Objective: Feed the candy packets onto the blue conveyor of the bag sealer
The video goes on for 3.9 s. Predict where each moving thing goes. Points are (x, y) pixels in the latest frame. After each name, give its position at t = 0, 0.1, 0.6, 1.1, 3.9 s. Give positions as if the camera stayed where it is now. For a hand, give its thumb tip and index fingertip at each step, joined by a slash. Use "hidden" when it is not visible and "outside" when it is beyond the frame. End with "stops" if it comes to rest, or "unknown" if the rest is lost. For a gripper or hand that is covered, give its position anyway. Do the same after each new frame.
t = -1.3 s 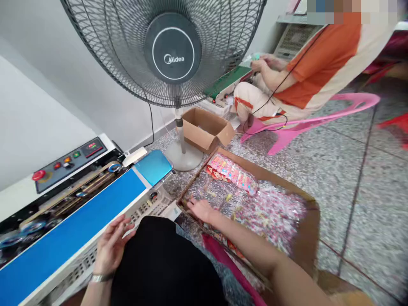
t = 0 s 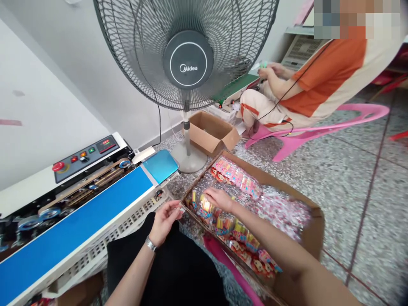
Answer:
bunch of yellow and orange candy packets: (206, 207) (205, 206) (199, 211) (201, 214) (118, 206)
left hand: (180, 209)/(180, 202) (184, 206)/(184, 200) (188, 204)/(186, 197) (180, 209)/(179, 203) (127, 206)/(130, 199)
right hand: (204, 195)/(204, 197) (203, 196)/(203, 197) (195, 199)/(195, 199) (190, 208)/(194, 201) (136, 195)/(134, 194)

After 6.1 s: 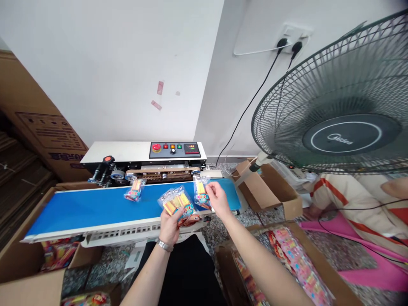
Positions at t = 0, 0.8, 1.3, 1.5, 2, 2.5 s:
yellow and blue candy packet: (201, 190) (170, 185) (170, 185) (170, 185) (170, 185) hidden
yellow and blue candy packet: hidden hidden (209, 184) (197, 184) (155, 191) (155, 191)
yellow and blue candy packet: hidden hidden hidden hidden (202, 190) (193, 184)
right hand: (208, 187)/(207, 188) (189, 200)/(191, 200) (209, 179)/(213, 174) (200, 180)/(203, 173) (207, 183)/(206, 186) (200, 180)/(199, 177)

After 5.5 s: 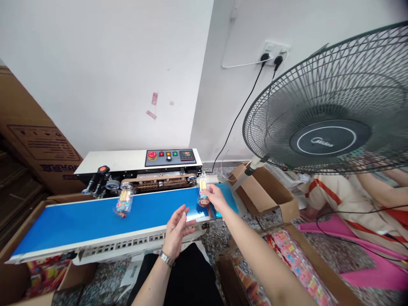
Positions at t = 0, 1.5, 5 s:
left hand: (185, 214)/(185, 206) (200, 227)/(201, 221) (215, 242)/(210, 228)
right hand: (204, 190)/(204, 189) outside outside

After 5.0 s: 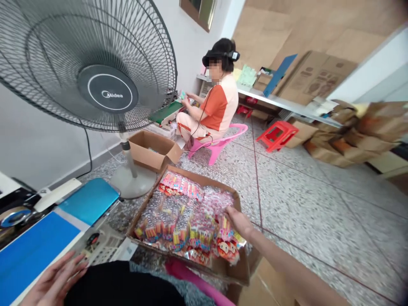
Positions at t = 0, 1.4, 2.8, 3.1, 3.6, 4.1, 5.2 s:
bunch of pink cartoon candy packets: (228, 234) (148, 226) (94, 233) (87, 238) (31, 274) outside outside
pink cartoon candy packet: hidden hidden hidden hidden hidden (52, 221) outside
left hand: (80, 259)/(79, 247) (133, 218)/(133, 202) (91, 232)/(87, 219) (82, 235)/(76, 220) (19, 279)/(9, 265) outside outside
right hand: (225, 211)/(226, 213) (122, 207)/(118, 199) (169, 135)/(171, 134) (109, 206)/(112, 205) (55, 226)/(62, 228) (58, 203)/(64, 204) (43, 212)/(53, 213)

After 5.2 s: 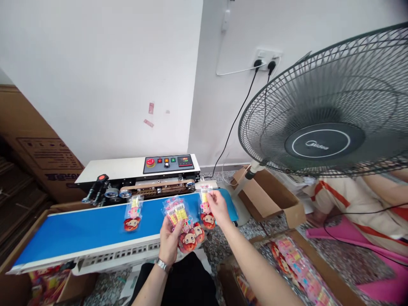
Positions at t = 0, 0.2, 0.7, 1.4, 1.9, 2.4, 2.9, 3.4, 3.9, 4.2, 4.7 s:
bunch of pink cartoon candy packets: (182, 224) (182, 222) (185, 226) (183, 225) (188, 227) (182, 226) (190, 235) (186, 229) (188, 232) (189, 236) (188, 236)
pink cartoon candy packet: (206, 208) (206, 203) (171, 200) (171, 200) (171, 200) hidden hidden hidden hidden hidden hidden
pink cartoon candy packet: hidden hidden hidden (201, 202) (161, 210) (161, 210) (161, 210) hidden hidden hidden hidden
pink cartoon candy packet: hidden hidden hidden hidden hidden (209, 204) (183, 201) (183, 201) (183, 201) (183, 201) hidden
pink cartoon candy packet: hidden hidden hidden hidden hidden hidden hidden (207, 205) (191, 203) (164, 207) (164, 207)
right hand: (207, 194)/(207, 197) (206, 189)/(206, 191) (190, 214)/(191, 213) (200, 190)/(202, 186) (194, 213)/(193, 216) (212, 195)/(212, 197) (194, 204)/(194, 203) (210, 192)/(207, 193) (198, 191)/(196, 189) (196, 204)/(195, 205) (196, 193)/(197, 187)

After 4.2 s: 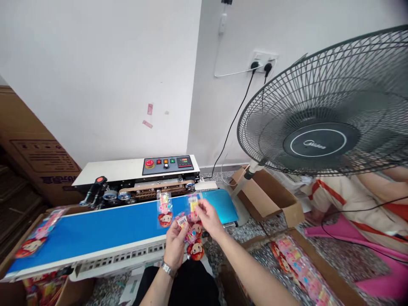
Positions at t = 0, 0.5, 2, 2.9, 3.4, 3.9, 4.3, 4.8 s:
left hand: (187, 223)/(186, 215) (184, 222)/(185, 215) (192, 219)/(191, 209) (219, 259)/(216, 246) (214, 266)/(211, 251) (214, 268)/(210, 253) (212, 272)/(210, 256) outside/(244, 286)
right hand: (197, 205)/(196, 206) (196, 195)/(197, 188) unknown

